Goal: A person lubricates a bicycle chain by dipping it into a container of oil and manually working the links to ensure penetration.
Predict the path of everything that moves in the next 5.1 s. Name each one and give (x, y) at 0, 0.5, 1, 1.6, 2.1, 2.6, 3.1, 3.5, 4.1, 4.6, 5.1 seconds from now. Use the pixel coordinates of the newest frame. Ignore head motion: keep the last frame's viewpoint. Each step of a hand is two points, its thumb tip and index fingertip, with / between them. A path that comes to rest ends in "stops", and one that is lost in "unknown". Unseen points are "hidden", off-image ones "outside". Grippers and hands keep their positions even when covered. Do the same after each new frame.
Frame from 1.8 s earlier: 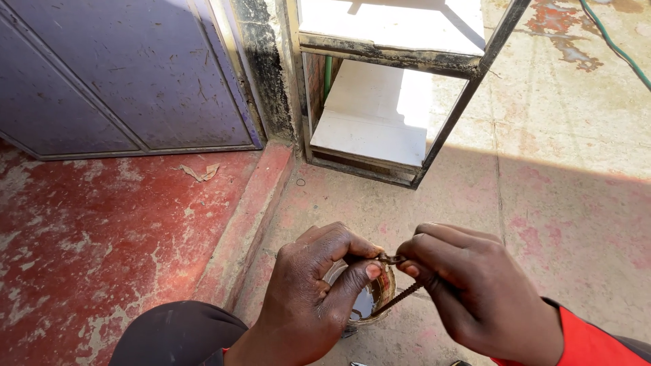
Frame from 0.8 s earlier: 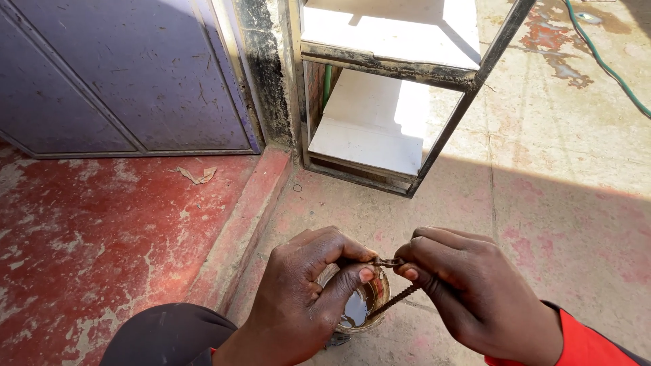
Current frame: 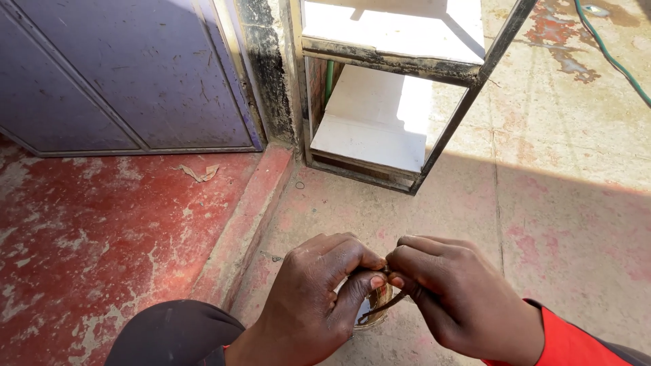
oily bicycle chain: (392, 302) (398, 297) (396, 299) (403, 293) (397, 302) (388, 299) (390, 296) (395, 297) (396, 298) (399, 303) (400, 298)
left hand: (375, 279)/(374, 275) (368, 272)/(371, 267) (377, 277)/(381, 274) (371, 270)/(373, 264) (381, 279)/(381, 270) (379, 275)/(381, 272) (360, 259)/(366, 258) (369, 267)/(372, 262) (380, 269)/(385, 266) (382, 276)/(386, 274) (368, 267)/(371, 262)
right hand: (396, 284)/(400, 287) (408, 272)/(404, 277) (406, 285)/(402, 282) (431, 249)/(415, 280) (394, 272)/(423, 301) (402, 271)/(414, 302) (407, 264)/(412, 289) (403, 268)/(403, 286) (403, 270)/(405, 286) (407, 280)/(410, 284) (408, 275)/(409, 277)

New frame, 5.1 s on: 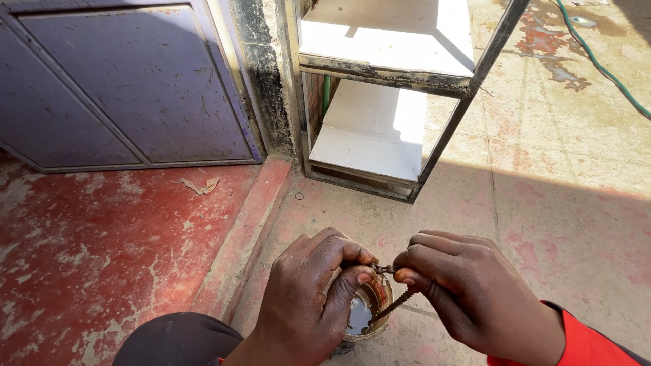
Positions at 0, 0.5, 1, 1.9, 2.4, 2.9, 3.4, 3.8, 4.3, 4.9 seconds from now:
right hand: (403, 281)/(405, 282) (404, 275)/(405, 281) (400, 280)/(398, 283) (395, 282)/(398, 282) (396, 281)/(396, 281) (399, 278)/(398, 279) (398, 280)/(399, 278) (397, 278)/(398, 291) (392, 271)/(403, 293) (397, 280)/(395, 284)

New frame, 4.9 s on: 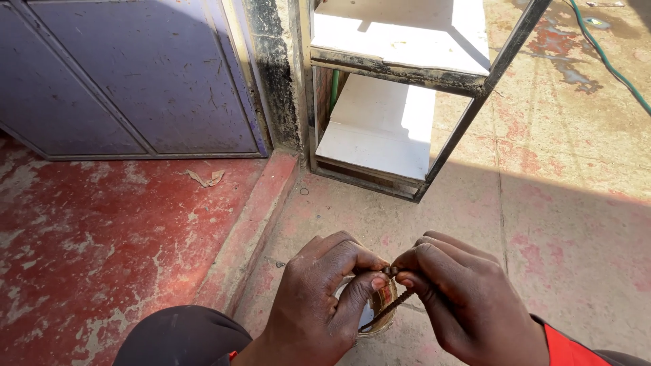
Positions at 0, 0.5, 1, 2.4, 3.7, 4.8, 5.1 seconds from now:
right hand: (404, 280)/(402, 284) (409, 271)/(407, 279) (405, 276)/(404, 282) (402, 277)/(395, 279) (403, 276)/(401, 278) (404, 275)/(424, 301) (421, 278)/(415, 299)

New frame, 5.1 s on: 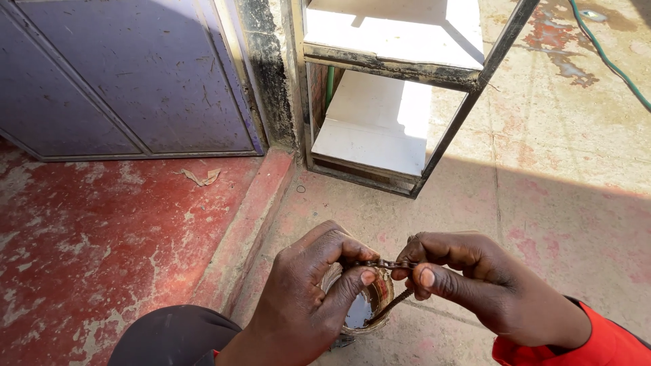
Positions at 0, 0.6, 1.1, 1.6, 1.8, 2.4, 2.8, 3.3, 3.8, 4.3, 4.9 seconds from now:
left hand: (366, 276)/(368, 267) (368, 270)/(369, 264) (372, 278)/(375, 272) (374, 278)/(378, 271) (371, 276)/(374, 270) (372, 273)/(371, 269) (369, 271)/(372, 265) (378, 280)/(377, 276) (374, 277)/(374, 267) (384, 286)/(382, 275) (370, 276)/(368, 274)
right hand: (414, 272)/(408, 293) (409, 271)/(409, 280) (395, 281)/(395, 287) (398, 281)/(397, 287) (401, 278)/(399, 286) (405, 276)/(405, 284) (402, 272)/(404, 279) (396, 287)/(399, 292) (406, 278)/(407, 282) (400, 270)/(400, 297) (391, 271)/(402, 299)

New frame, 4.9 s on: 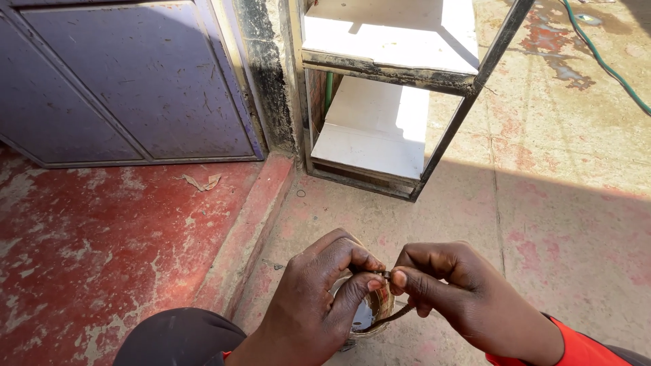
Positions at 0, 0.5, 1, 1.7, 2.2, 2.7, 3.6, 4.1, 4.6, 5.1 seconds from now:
right hand: (393, 276)/(404, 304) (407, 294)/(399, 286) (402, 287)/(399, 291) (405, 286)/(402, 289) (409, 282)/(405, 283) (398, 295)/(407, 298) (409, 277)/(408, 279) (409, 281)/(404, 286) (403, 282)/(402, 288) (398, 286)/(395, 290)

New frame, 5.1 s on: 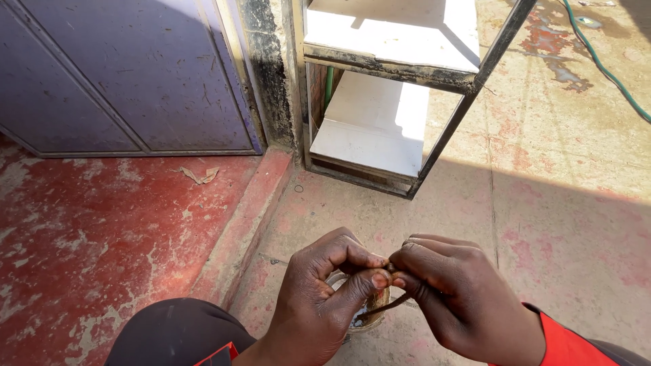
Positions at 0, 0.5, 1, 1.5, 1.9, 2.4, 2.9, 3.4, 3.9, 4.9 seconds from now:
left hand: (381, 279)/(375, 280) (383, 278)/(382, 275) (385, 280)/(383, 279) (379, 278)/(375, 280) (379, 282)/(377, 276) (375, 278)/(380, 265) (386, 281)/(381, 275) (387, 289)/(387, 274) (378, 279)/(382, 286) (378, 281)/(383, 278)
right hand: (397, 281)/(394, 285) (407, 284)/(407, 289) (400, 283)/(403, 288) (421, 256)/(413, 290) (412, 266)/(421, 291) (409, 263)/(420, 291) (403, 272)/(406, 302) (397, 292)/(396, 290) (403, 284)/(402, 286) (396, 276)/(396, 281)

